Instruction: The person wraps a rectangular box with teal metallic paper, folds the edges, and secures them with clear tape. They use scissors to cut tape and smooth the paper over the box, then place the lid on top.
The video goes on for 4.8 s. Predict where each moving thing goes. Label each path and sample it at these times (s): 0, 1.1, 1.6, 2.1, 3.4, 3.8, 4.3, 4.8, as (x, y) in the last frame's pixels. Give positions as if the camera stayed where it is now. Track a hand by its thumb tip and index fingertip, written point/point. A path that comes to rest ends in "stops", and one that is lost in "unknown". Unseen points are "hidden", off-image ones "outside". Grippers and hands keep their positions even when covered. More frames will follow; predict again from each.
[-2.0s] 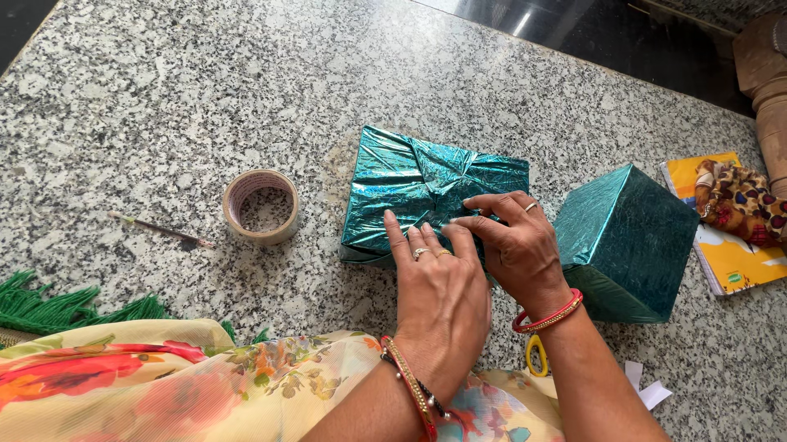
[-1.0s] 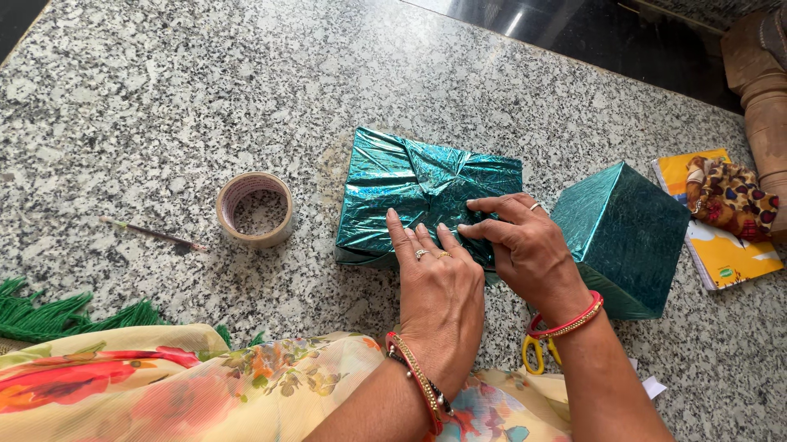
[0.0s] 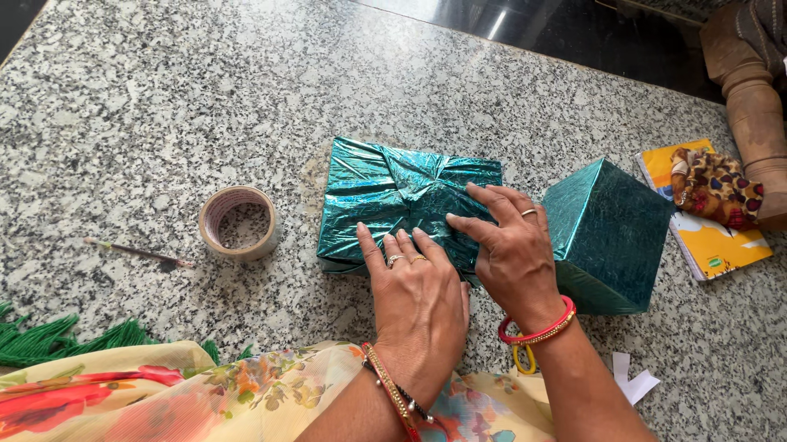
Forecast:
tall teal foil-covered box lid: (604, 237) (604, 237) (604, 237) (604, 237) (632, 207) (491, 177) (502, 190) (502, 190)
roll of clear tape: (239, 223) (239, 223) (239, 223) (239, 223) (239, 223) (239, 223) (239, 223) (225, 237)
left hand: (457, 283)/(415, 224) (451, 288)/(415, 225) (444, 284)/(416, 226) (419, 318)/(415, 230) (430, 329)/(394, 224) (426, 331)/(393, 226) (234, 211)/(141, 111) (10, 72)/(45, 85)
right hand: (486, 236)/(449, 220) (477, 233)/(449, 222) (461, 244)/(442, 219) (443, 271)/(448, 232) (618, 265)/(746, 241) (438, 235)/(553, 168) (445, 221)/(555, 175) (251, 274)/(246, 239)

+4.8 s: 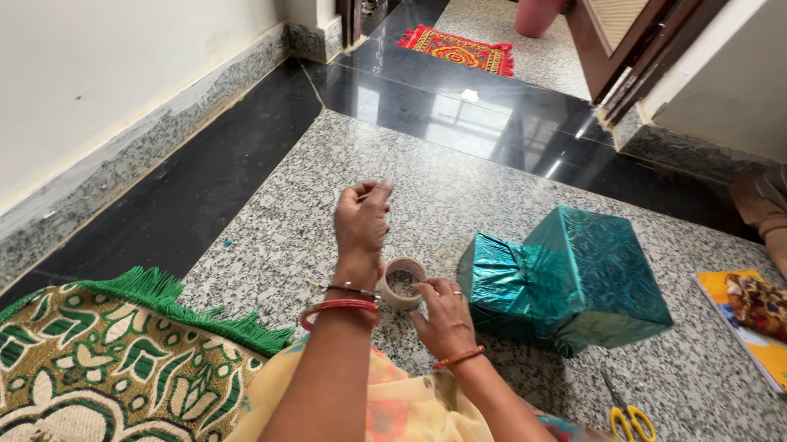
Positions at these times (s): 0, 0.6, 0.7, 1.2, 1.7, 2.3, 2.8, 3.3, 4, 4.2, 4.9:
roll of clear tape: (403, 284) (422, 273) (440, 264) (549, 276) (549, 313) (548, 309) (552, 307) (549, 311) (539, 303) (541, 306) (538, 346)
left hand: (389, 181)/(380, 187) (385, 179)/(379, 184) (389, 183)/(386, 191) (559, 317)/(542, 310) (529, 279)/(539, 292) (529, 272)/(548, 281) (562, 320)/(556, 274) (561, 318)/(542, 268) (557, 320)/(553, 239) (560, 321)/(561, 261) (557, 330)/(544, 305)
right hand: (416, 312)/(418, 286) (435, 287)/(436, 280) (456, 282)/(456, 275) (586, 275)/(574, 270) (579, 309)/(557, 297) (568, 325)/(579, 296) (580, 324)/(591, 307) (572, 329)/(586, 311) (573, 327)/(579, 331) (578, 326)/(578, 330) (574, 316)/(571, 318)

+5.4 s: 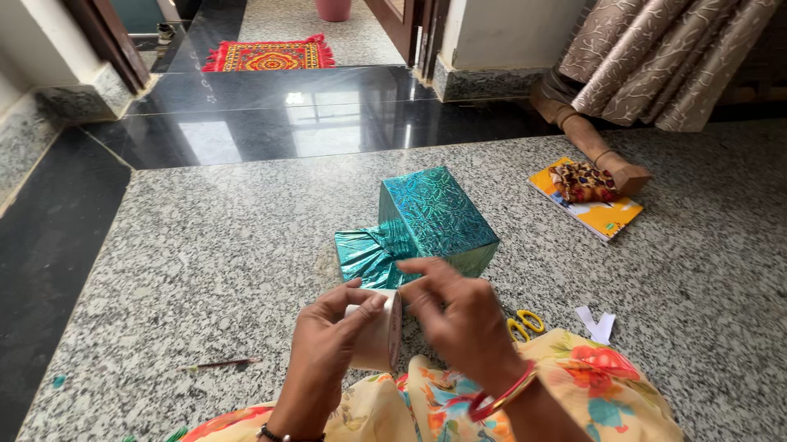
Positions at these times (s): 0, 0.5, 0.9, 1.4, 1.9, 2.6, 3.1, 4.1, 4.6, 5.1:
roll of clear tape: (375, 329) (362, 322) (326, 310) (285, 318) (291, 320) (297, 345) (299, 347) (311, 346) (311, 348) (306, 341)
yellow-handled scissors: (521, 323) (508, 317) (509, 316) (479, 328) (428, 307) (376, 314) (369, 312) (357, 315) (338, 320) (482, 343)
left hand: (377, 300)/(381, 301) (350, 287)/(357, 284) (343, 278)/(343, 275) (307, 272)/(305, 268) (303, 270)/(313, 271) (280, 259)/(331, 289) (277, 260)/(336, 290) (291, 260)/(347, 291) (293, 259)/(353, 289) (260, 259)/(331, 262)
right hand: (411, 290)/(407, 273) (523, 324)/(526, 320) (527, 306)/(529, 308) (484, 337)/(491, 323) (450, 314)/(439, 297) (414, 306)/(419, 294) (410, 306)/(423, 296) (403, 313)/(420, 299) (396, 315)/(410, 297) (500, 342)/(507, 328)

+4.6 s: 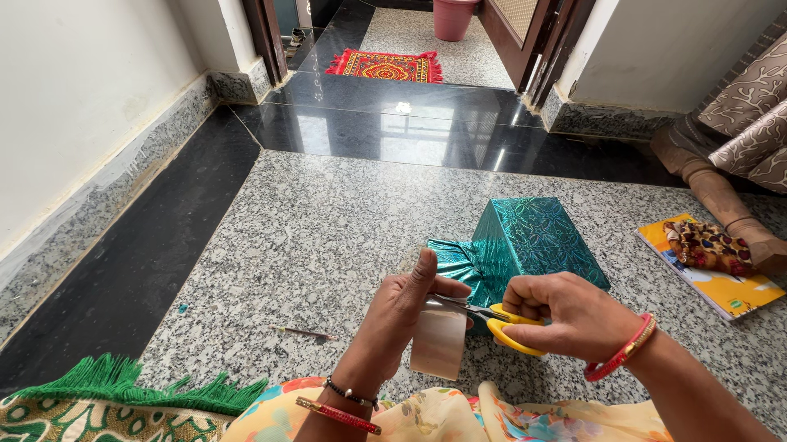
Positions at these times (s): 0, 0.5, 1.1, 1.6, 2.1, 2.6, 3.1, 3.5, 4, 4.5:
roll of clear tape: (438, 339) (428, 331) (450, 337) (448, 349) (444, 354) (395, 336) (351, 341) (370, 340) stops
yellow-handled scissors: (496, 319) (581, 388) (561, 356) stops
small piece of clear tape: hidden hidden hidden (481, 308) (476, 317) (487, 312) (465, 293) (470, 296) stops
left hand: (428, 254)/(464, 297) (401, 247)/(444, 265) (393, 247)/(468, 278) (439, 271)/(477, 319) (429, 271)/(463, 314) (418, 271)/(392, 309) (415, 309)/(397, 311) (453, 293)/(448, 289) (462, 311)/(471, 299) (464, 302)/(463, 289)
right hand: (503, 334)/(517, 320) (587, 396)/(596, 384) (596, 330)/(604, 332) (485, 315)/(482, 295) (488, 314)/(492, 310) (501, 327)/(489, 313) (472, 316)/(467, 292) (477, 318)/(474, 296) (479, 320)/(474, 300) (478, 324)/(477, 303)

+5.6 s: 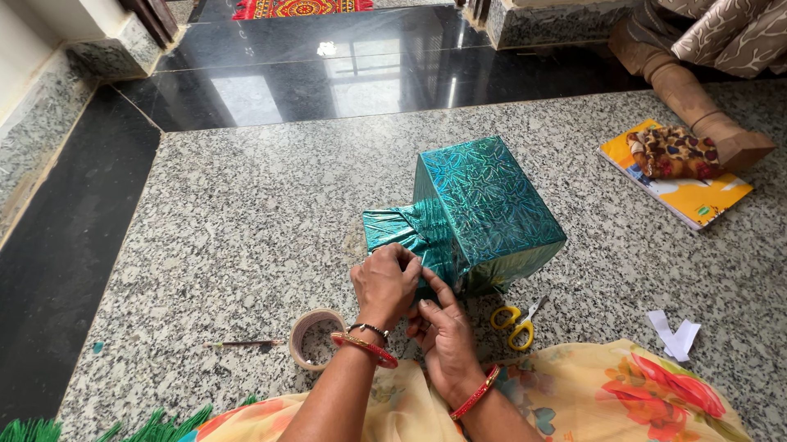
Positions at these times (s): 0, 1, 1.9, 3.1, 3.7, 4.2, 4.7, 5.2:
left hand: (418, 257)/(411, 264) (423, 262)/(410, 265) (417, 254)/(407, 264) (421, 268)/(411, 271) (423, 267)/(409, 265) (422, 271)/(409, 263) (417, 277)/(407, 265) (403, 261)/(405, 262)
right hand: (423, 302)/(422, 272) (421, 303)/(421, 273) (405, 325)/(432, 279) (407, 329)/(418, 282) (410, 321)/(426, 287) (412, 315)/(432, 276) (412, 311)/(432, 263) (402, 318)/(432, 262)

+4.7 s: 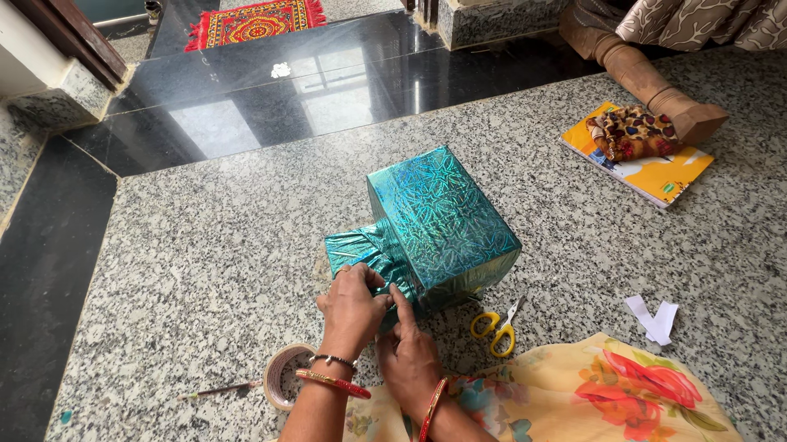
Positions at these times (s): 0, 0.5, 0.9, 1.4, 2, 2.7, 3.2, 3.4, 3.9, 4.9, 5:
left hand: (387, 298)/(377, 287) (372, 284)/(375, 283) (370, 285)/(369, 282) (371, 283)/(368, 279) (370, 282)/(367, 279) (370, 279)/(366, 273) (367, 278)/(366, 271) (367, 277)/(366, 271) (380, 280)/(368, 271) (393, 290)/(364, 267) (393, 289)/(363, 266)
right hand: (385, 336)/(399, 283) (376, 344)/(400, 282) (375, 347)/(393, 282) (379, 349)/(389, 282) (375, 346)/(400, 281) (382, 337)/(392, 278) (381, 338)/(404, 283) (378, 341)/(393, 278) (387, 331)/(405, 281) (417, 276)/(480, 210) (416, 261)/(499, 174)

